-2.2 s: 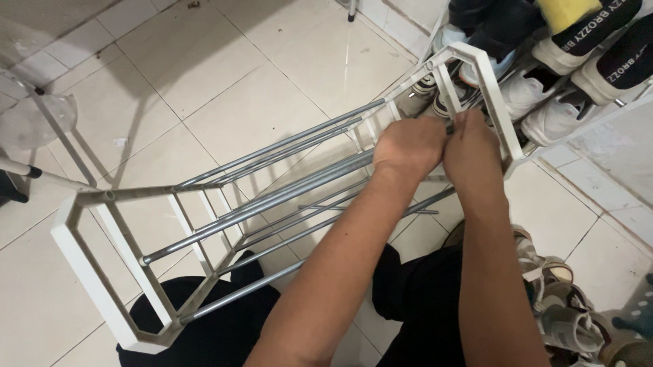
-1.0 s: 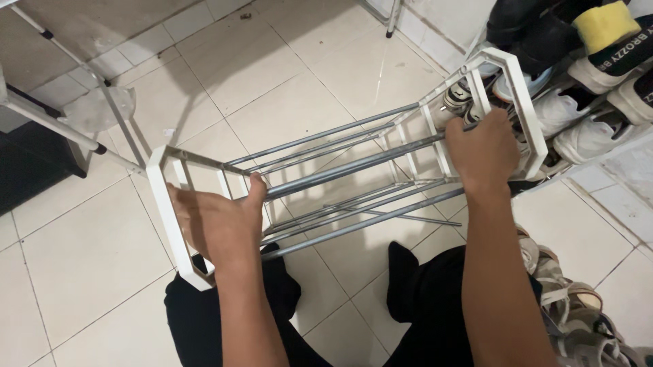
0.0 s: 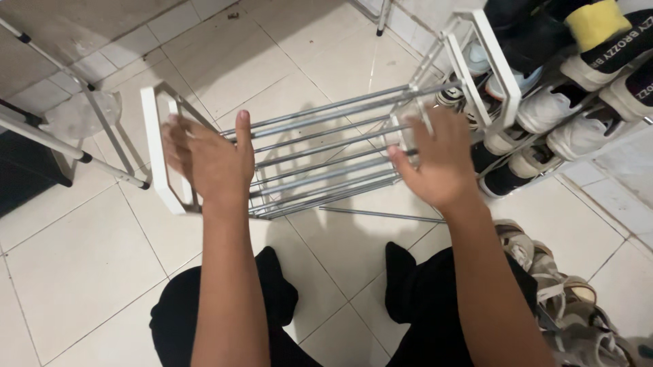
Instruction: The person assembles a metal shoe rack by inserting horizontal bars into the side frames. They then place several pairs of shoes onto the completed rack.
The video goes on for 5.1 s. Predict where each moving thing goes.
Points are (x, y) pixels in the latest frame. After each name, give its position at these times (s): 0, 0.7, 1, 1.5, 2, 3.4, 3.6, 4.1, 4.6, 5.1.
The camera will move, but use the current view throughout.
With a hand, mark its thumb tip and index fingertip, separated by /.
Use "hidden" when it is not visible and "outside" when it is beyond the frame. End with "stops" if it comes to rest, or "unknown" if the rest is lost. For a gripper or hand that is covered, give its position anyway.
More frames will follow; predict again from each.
white-framed metal shoe rack: (332, 148) (314, 136) (316, 143) (316, 143) (316, 143) (318, 150) (328, 170) (339, 185) (330, 193) (325, 198)
gray metal bar: (386, 215) (386, 215) (384, 205) (390, 212) (389, 215) (362, 130) (372, 166) (365, 190) (300, 103) (283, 120)
left hand: (244, 113)/(169, 113) (368, 203)/(366, 182) (357, 215)/(357, 207) (343, 220)/(349, 206) (343, 219)/(343, 209) (242, 160)/(226, 158) (220, 159)/(190, 144) (193, 158)/(159, 149) (173, 156)/(174, 160) (180, 151)/(184, 158)
right hand: (396, 150)/(412, 124) (399, 124)/(397, 83) (426, 147)/(433, 135) (419, 223)/(416, 214) (418, 216)/(417, 212) (344, 134)/(365, 137) (352, 171)/(372, 171) (335, 198)/(351, 176) (238, 93)/(246, 71) (225, 126)/(208, 97)

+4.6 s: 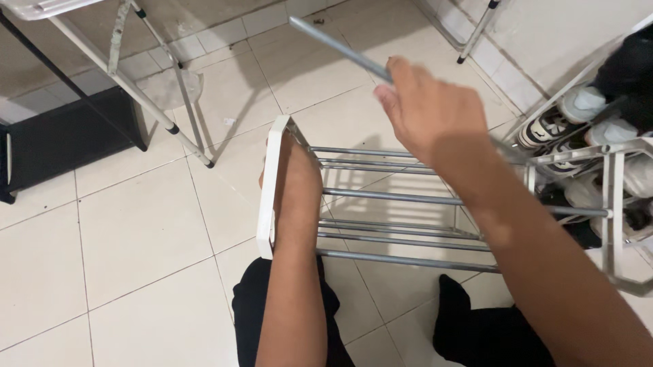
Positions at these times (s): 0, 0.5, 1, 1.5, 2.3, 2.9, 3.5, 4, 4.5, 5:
white-framed metal shoe rack: (418, 204) (413, 208) (409, 209) (405, 207) (403, 206) (402, 209) (404, 205) stops
gray metal bar: (449, 112) (434, 125) (423, 104) (446, 133) (446, 136) (443, 136) (441, 132) (449, 134) stops
right hand: (386, 92)/(398, 72) (369, 121)/(361, 91) (387, 118)/(345, 97) (353, 139)/(347, 125) (332, 138)/(347, 135) (321, 137)/(337, 135) (312, 129)/(331, 129) (318, 134)/(334, 128) (316, 124)/(323, 134) (319, 133)/(335, 136)

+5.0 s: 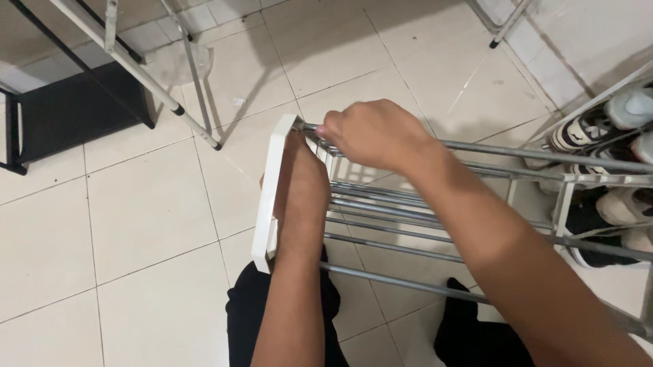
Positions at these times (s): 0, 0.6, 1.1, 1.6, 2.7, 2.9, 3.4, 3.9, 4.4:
white-framed metal shoe rack: (420, 212) (412, 215) (414, 219) (426, 214) (461, 218) (457, 216) (452, 213) stops
left hand: (304, 142)/(302, 137) (304, 136)/(302, 138) (306, 137)/(296, 129) (307, 126)/(302, 140) (321, 135)/(299, 120) (324, 136)/(298, 118) (337, 138)/(300, 121) (329, 138)/(305, 119) (328, 140)/(296, 118)
right hand: (328, 133)/(346, 137) (321, 131)/(333, 134) (358, 147)/(361, 138) (343, 135)/(352, 143) (368, 140)/(385, 128) (376, 134)/(391, 131) (367, 124)/(378, 127) (374, 121)/(386, 133) (366, 122)/(379, 138)

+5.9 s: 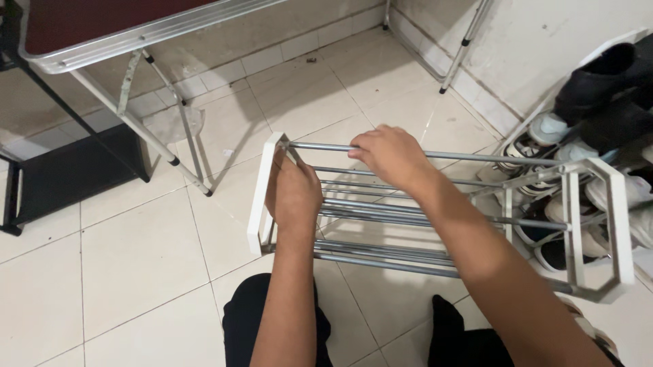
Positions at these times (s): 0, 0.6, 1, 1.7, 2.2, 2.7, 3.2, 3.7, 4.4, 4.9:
white-framed metal shoe rack: (413, 216) (420, 222) (408, 215) (395, 219) (395, 217) (397, 215) (395, 213) (395, 214) (401, 218) (396, 214)
gray metal bar: (423, 154) (432, 162) (419, 153) (400, 160) (400, 158) (400, 159) (399, 160) (397, 161) (402, 165) (401, 157)
left hand: (300, 161)/(281, 145) (370, 186)/(339, 158) (542, 185)/(558, 141) (563, 176)/(518, 171) (542, 161)/(554, 140) (552, 163)/(536, 164) (541, 163)/(537, 165) (531, 164)/(523, 161) (516, 169)/(502, 166) (517, 163)/(504, 160)
right hand: (347, 155)/(353, 147) (537, 194)/(570, 175) (544, 191)/(575, 172) (564, 188)/(571, 153) (566, 171)/(566, 152) (574, 173)/(576, 141) (571, 175)/(573, 134) (551, 166)/(562, 164) (539, 154)/(558, 174) (538, 158)/(558, 169)

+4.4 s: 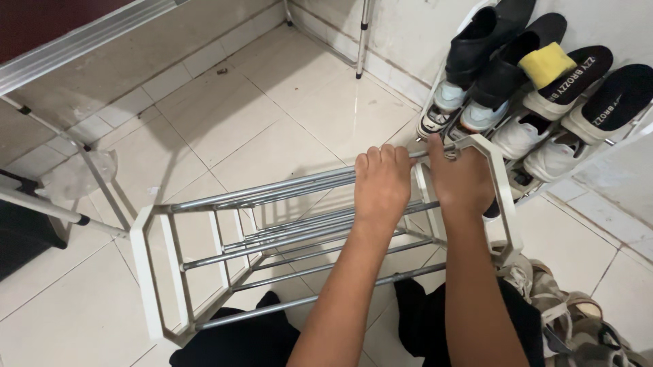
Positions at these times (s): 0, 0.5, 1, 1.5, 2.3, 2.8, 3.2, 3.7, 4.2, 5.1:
white-framed metal shoe rack: (321, 232) (317, 230) (317, 229) (312, 230) (311, 232) (308, 231) (314, 231) (316, 233) (315, 228) (303, 195)
left hand: (413, 159)/(400, 159) (413, 152)/(401, 152) (437, 209)/(430, 184) (447, 191)/(427, 192) (442, 184)/(432, 188) (438, 184)/(434, 189) (443, 185)/(438, 183) (451, 181)/(442, 180) (452, 178)/(440, 191) (417, 164)/(420, 152)
right hand: (431, 138)/(455, 152) (431, 142)/(454, 147) (460, 202)/(470, 187) (451, 185)/(457, 185) (445, 177)/(458, 181) (445, 172)/(455, 175) (451, 168)/(457, 176) (457, 166)/(460, 179) (459, 166)/(459, 179) (468, 197)/(488, 178)

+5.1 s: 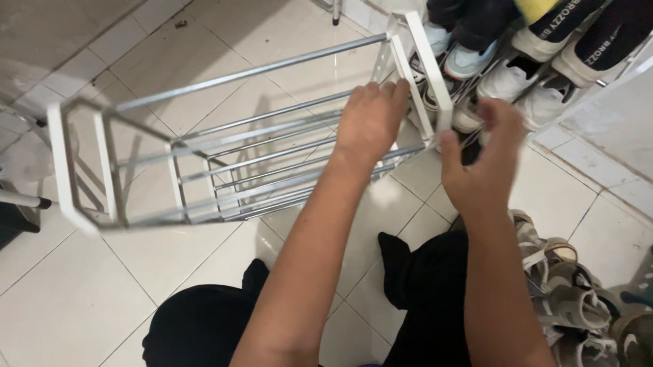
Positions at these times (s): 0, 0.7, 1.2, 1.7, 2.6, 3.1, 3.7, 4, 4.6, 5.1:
white-framed metal shoe rack: (276, 148) (281, 131) (280, 127) (241, 124) (147, 144) (144, 143) (134, 139) stops
left hand: (396, 106)/(400, 93) (248, 155)/(213, 130) (161, 170)/(127, 172) (149, 183)/(57, 192) (75, 227)/outside (91, 232)/outside (122, 229)/(39, 235) (202, 188)/(140, 167) (340, 194)/(324, 148) (435, 182)/(438, 130)
right hand: (448, 136)/(470, 113) (430, 105)/(428, 103) (392, 114)/(413, 105) (352, 97)/(364, 87) (245, 107)/(253, 71) (227, 120)/(213, 80) (229, 132)/(218, 90) (301, 145)/(299, 114) (522, 198)/(538, 176) (585, 233)/(603, 214)

